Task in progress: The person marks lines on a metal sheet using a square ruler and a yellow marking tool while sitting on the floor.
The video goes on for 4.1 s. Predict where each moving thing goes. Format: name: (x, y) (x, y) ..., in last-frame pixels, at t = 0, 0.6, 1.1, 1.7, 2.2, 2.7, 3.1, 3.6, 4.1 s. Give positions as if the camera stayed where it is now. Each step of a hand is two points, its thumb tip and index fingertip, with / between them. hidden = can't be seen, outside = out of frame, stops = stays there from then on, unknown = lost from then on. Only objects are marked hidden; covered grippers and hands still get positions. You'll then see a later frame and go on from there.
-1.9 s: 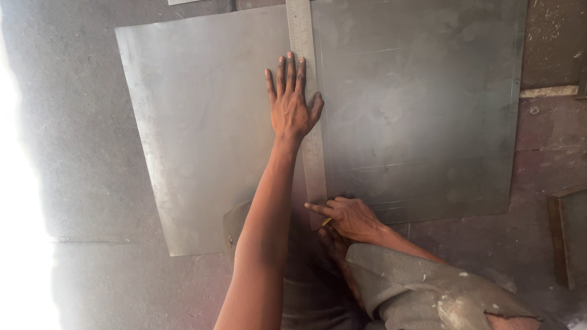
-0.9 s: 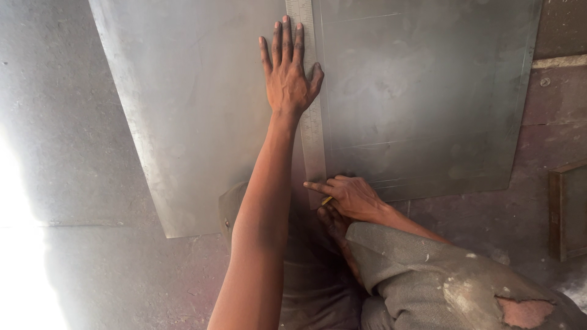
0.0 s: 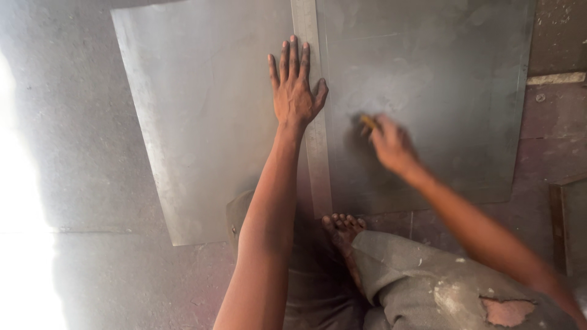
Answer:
steel L-shaped square ruler: (314, 78) (318, 54) (294, 55) (280, 87) (405, 306) stops
yellow marking tool: (369, 122) outside hidden hidden hidden hidden hidden (430, 165) (391, 194)
large grey metal sheet: (332, 101) (332, 101) (332, 101) (332, 101) (332, 101) (332, 101) (332, 101) (332, 101) (430, 117)
left hand: (320, 81)/(303, 44) (318, 81)/(302, 42) (306, 68)/(299, 35) (303, 58)/(300, 24) (190, 176)/(175, 166) (221, 196)/(213, 188) (222, 211)/(218, 204) (206, 256)/(187, 243) (334, 236)/(308, 214)
right hand: (376, 128)/(372, 123) (324, 5)/outside (347, 206)/(336, 189) (354, 209)/(350, 195) (465, 258)/(465, 243) (455, 302)/(456, 284) (438, 273)/(440, 253) (425, 168)/(431, 154) (377, 206)/(386, 183)

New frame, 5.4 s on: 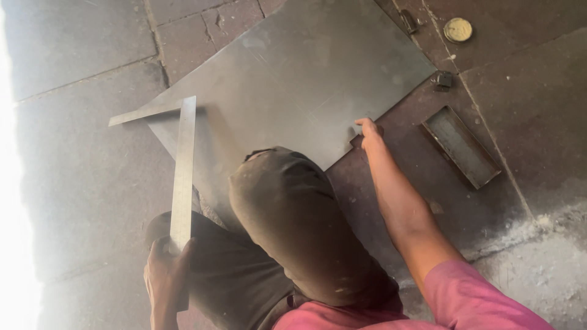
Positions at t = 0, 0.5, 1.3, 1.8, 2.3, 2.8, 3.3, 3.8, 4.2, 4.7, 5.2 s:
steel L-shaped square ruler: (182, 188) (192, 135) (150, 111) (175, 83) (182, 82) (184, 89) stops
yellow marking tool: hidden (362, 127) (344, 122) (300, 90) (288, 83) (276, 84) (274, 83) (274, 84) (274, 84) (278, 91) (277, 86)
large grey metal sheet: (289, 101) (276, 97) (267, 87) stops
left hand: (193, 240)/(166, 238) (192, 221)/(166, 217) (187, 156)/(170, 162) (199, 114)/(184, 107) (203, 120)/(190, 111) (205, 124)/(190, 113) stops
right hand: (357, 119)/(362, 127) (351, 126)/(358, 130) (344, 121)/(346, 119) (297, 91)/(294, 86) (284, 86)/(284, 80) (272, 87)/(272, 82) (273, 85)/(274, 82) (275, 84)/(275, 83) (275, 85)/(276, 83) (277, 93)/(277, 87) (276, 87)/(278, 86)

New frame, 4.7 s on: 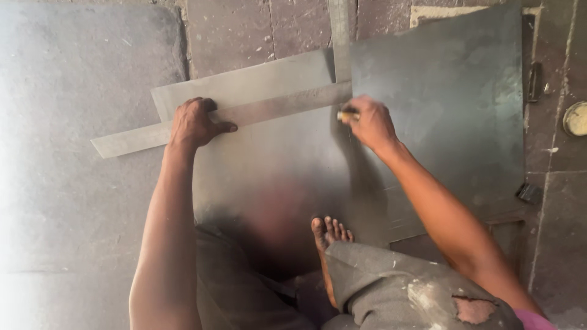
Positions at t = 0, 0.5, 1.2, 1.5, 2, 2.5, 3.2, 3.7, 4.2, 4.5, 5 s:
steel L-shaped square ruler: (234, 116) (234, 116) (234, 101) (230, 113) (224, 125) (222, 126) (227, 122) (228, 124) (230, 125) stops
yellow marking tool: (346, 116) (344, 106) (336, 118) (332, 124) (326, 133) (324, 133) (294, 126) (295, 125) (296, 148) (285, 129) (284, 128)
left hand: (232, 130)/(213, 108) (233, 130)/(213, 107) (296, 115)/(283, 98) (223, 131)/(206, 112) (197, 145)/(177, 126) (196, 146)/(173, 127) (195, 146)/(179, 125) (198, 147)/(182, 125) stops
right hand: (344, 118)/(346, 109) (344, 108)/(345, 106) (296, 129)/(303, 123) (323, 135)/(317, 130) (329, 134)/(334, 136) (327, 133)/(331, 135) (293, 129)/(293, 123) (294, 128)/(294, 122) (294, 156)/(292, 147) (281, 132)/(281, 125) (284, 130)/(286, 129)

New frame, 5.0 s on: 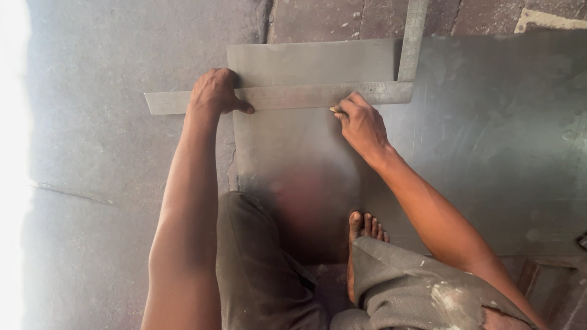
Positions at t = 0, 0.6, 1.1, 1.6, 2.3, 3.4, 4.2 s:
yellow marking tool: (337, 110) (350, 120) (357, 112) (349, 110) (342, 110) (336, 109) (341, 111)
right hand: (337, 111)/(339, 111) (344, 124)/(347, 115) (349, 113)/(352, 107) (349, 115)/(350, 112) (336, 112)/(339, 106) stops

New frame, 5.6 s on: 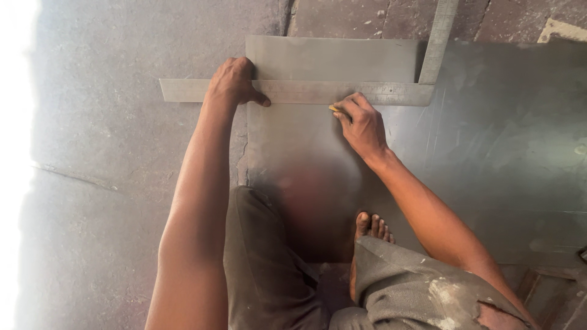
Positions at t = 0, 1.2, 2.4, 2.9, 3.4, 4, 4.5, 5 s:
steel L-shaped square ruler: (299, 93) (203, 96) (227, 83) (228, 81) (226, 82) (207, 89) (209, 91) (285, 85)
yellow marking tool: (337, 109) (318, 142) (305, 109) (301, 105) (299, 105) hidden hidden (386, 119)
left hand: (264, 106)/(251, 78) (219, 113)/(198, 85) (235, 101)/(218, 74) (236, 101)/(218, 71) (234, 100)/(217, 74) (220, 108)/(197, 79) (223, 110)/(201, 81) (299, 102)/(284, 70)
right hand: (335, 113)/(335, 107) (320, 143)/(327, 146) (300, 114)/(303, 105) (301, 108)/(303, 105) (299, 109)/(302, 105) (299, 158)/(297, 152) (303, 158)/(301, 151) (390, 122)/(389, 117)

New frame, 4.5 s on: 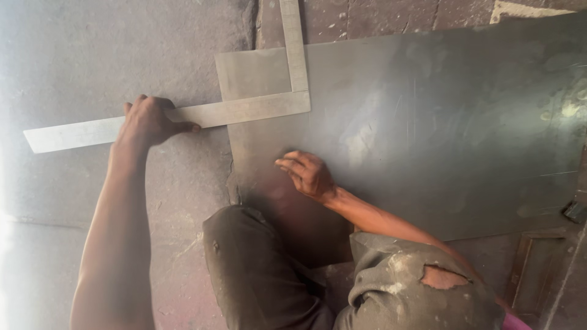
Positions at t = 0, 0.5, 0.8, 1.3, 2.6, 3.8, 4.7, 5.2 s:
steel L-shaped square ruler: (181, 119) (252, 103) (213, 108) (193, 118) (197, 107) (191, 108) (183, 106) (185, 109)
yellow marking tool: hidden (355, 120) (334, 125) (296, 134) (280, 127) (268, 117) (261, 114) (309, 151)
left hand: (197, 136)/(172, 110) (268, 117)/(250, 88) (217, 124)/(198, 100) (186, 131)/(170, 113) (192, 120)/(179, 96) (189, 121)/(176, 97) stops
right hand: (281, 170)/(278, 164) (359, 122)/(357, 118) (328, 127)/(326, 129) (300, 139)/(296, 135) (279, 131)/(274, 123) (267, 120)/(269, 118) (261, 120)/(262, 118) (300, 156)/(301, 148)

